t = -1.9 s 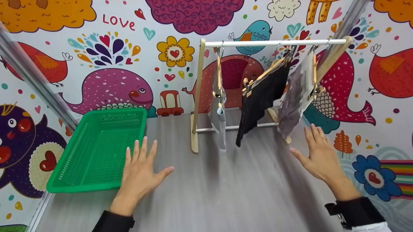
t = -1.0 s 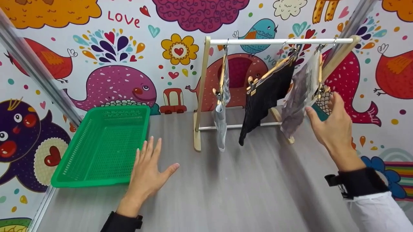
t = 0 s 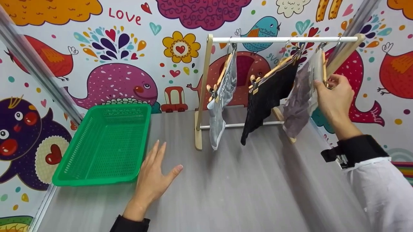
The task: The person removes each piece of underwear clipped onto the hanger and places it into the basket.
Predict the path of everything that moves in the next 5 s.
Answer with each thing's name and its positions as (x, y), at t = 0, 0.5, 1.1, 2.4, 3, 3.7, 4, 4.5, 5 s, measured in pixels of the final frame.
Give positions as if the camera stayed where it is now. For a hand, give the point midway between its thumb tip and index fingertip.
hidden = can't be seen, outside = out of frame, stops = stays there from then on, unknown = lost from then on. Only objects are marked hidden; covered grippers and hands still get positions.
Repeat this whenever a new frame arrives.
pink underwear with white waistband: (302, 97) (304, 95) (307, 93) (310, 110) (318, 126) (319, 138) (319, 140) (311, 152) (305, 159)
wooden clip hanger: (324, 66) (323, 64) (327, 62) (333, 79) (340, 96) (340, 110) (341, 115) (337, 129) (322, 137)
left hand: (173, 157) (175, 156) (175, 158) (180, 159) (181, 159) (183, 157) (187, 153) (192, 154) (196, 154)
right hand: (323, 80) (322, 82) (329, 81) (345, 109) (358, 128) (363, 141) (368, 147) (368, 155) (356, 158)

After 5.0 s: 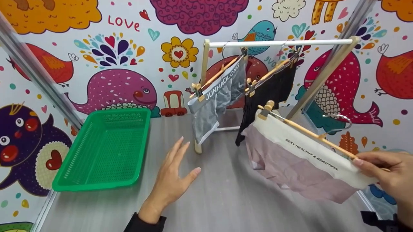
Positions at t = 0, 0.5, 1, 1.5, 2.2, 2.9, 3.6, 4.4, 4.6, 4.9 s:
pink underwear with white waistband: (303, 161) (279, 166) (262, 166) (249, 173) (239, 173) (224, 169) (224, 170) (181, 195) (189, 193) (189, 194)
wooden clip hanger: (319, 139) (296, 142) (272, 141) (252, 149) (244, 150) (232, 143) (232, 143) (233, 143) (234, 144) (237, 146)
left hand: (195, 158) (203, 157) (208, 146) (215, 143) (216, 154) (205, 152) (203, 154) (205, 154) (207, 155) (210, 155)
right hand: (354, 159) (335, 162) (308, 157) (289, 162) (275, 157) (274, 138) (274, 139) (273, 139) (270, 141) (265, 145)

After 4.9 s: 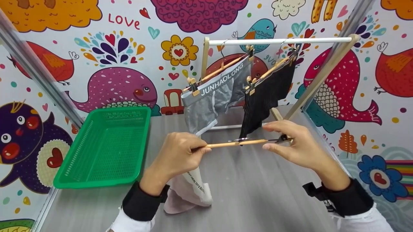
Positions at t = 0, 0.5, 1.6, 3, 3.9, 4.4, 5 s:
wooden clip hanger: (237, 143) (240, 145) (244, 144) (247, 149) stops
left hand: (209, 152) (211, 154) (205, 146) (205, 153) (203, 156) stops
right hand: (264, 142) (258, 151) (265, 151) (270, 155) stops

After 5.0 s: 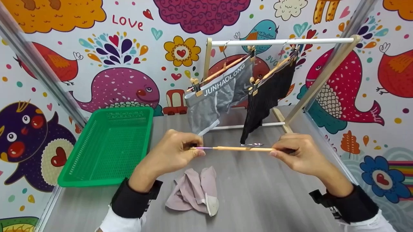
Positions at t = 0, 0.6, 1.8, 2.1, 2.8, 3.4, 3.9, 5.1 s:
pink underwear with white waistband: (194, 192) (194, 192) (194, 192) (194, 192) (194, 192) (194, 192) (202, 191) (199, 190)
wooden clip hanger: (247, 149) (249, 149) (272, 128) (279, 122) (288, 112) (304, 101) (313, 96) (334, 92)
left hand: (204, 156) (204, 152) (206, 164) (206, 171) (207, 189) (207, 197) (206, 201) (200, 194)
right hand: (270, 157) (277, 157) (304, 143) (308, 139) (314, 132) (330, 122) (338, 118) (357, 114)

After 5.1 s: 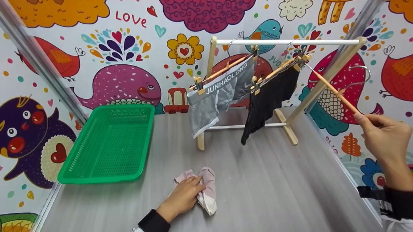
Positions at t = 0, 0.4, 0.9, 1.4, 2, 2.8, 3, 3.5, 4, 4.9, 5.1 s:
pink underwear with white waistband: (203, 189) (202, 187) (196, 181) (191, 174) (173, 158) (162, 154) (157, 152) (145, 144) (137, 141) (123, 136) (119, 135)
wooden clip hanger: (338, 94) (343, 92) (350, 84) (346, 82) (344, 71) (337, 67) (334, 67) (332, 67) stops
left hand: (200, 193) (198, 189) (190, 181) (186, 175) (168, 159) (156, 155) (152, 154) (140, 145) (132, 142) (116, 137) (113, 136)
right hand: (360, 117) (365, 115) (372, 109) (369, 106) (368, 92) (356, 83) (353, 84) (346, 87) (350, 89) (350, 102) (349, 105)

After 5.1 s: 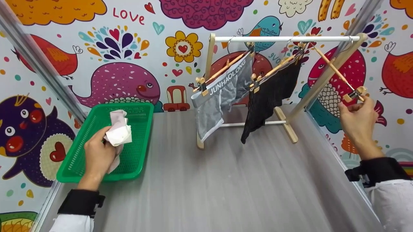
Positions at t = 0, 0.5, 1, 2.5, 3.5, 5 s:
pink underwear with white waistband: (117, 133) (115, 131) (112, 137) (132, 146) (117, 151) (117, 151)
left hand: (111, 134) (108, 131) (103, 129) (126, 139) (142, 144) (160, 151)
right hand: (349, 102) (340, 112) (333, 119) (303, 112) (285, 105) (261, 93)

